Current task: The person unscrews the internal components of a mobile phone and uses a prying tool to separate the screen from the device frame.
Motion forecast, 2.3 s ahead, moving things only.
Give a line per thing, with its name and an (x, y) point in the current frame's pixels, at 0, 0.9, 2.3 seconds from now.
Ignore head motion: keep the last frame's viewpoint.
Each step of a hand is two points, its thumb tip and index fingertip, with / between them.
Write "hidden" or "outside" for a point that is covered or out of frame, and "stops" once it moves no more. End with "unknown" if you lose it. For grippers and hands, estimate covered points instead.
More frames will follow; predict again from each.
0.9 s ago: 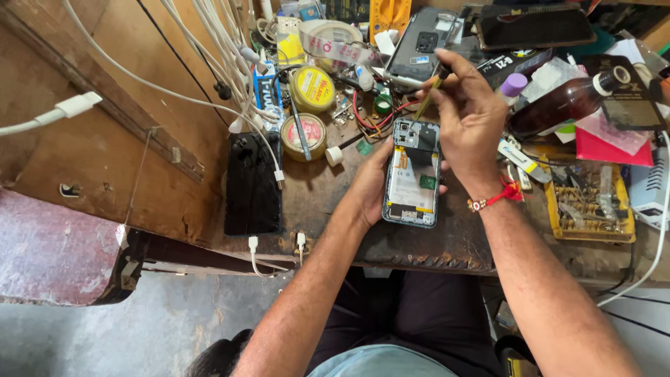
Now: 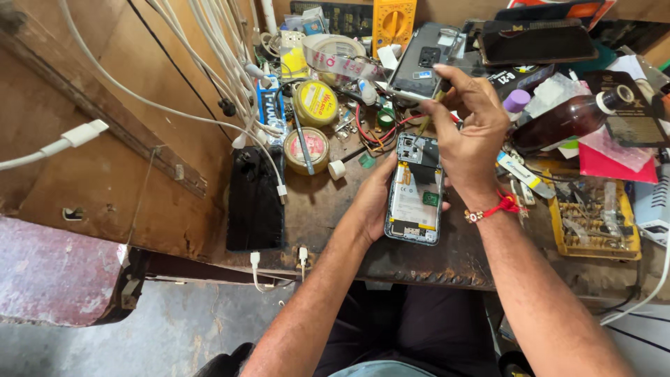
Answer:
yellow and black screwdriver: (433, 108) (450, 106) (434, 111)
right hand: (424, 99)/(437, 66) (441, 111)/(469, 73) (425, 112)/(441, 72)

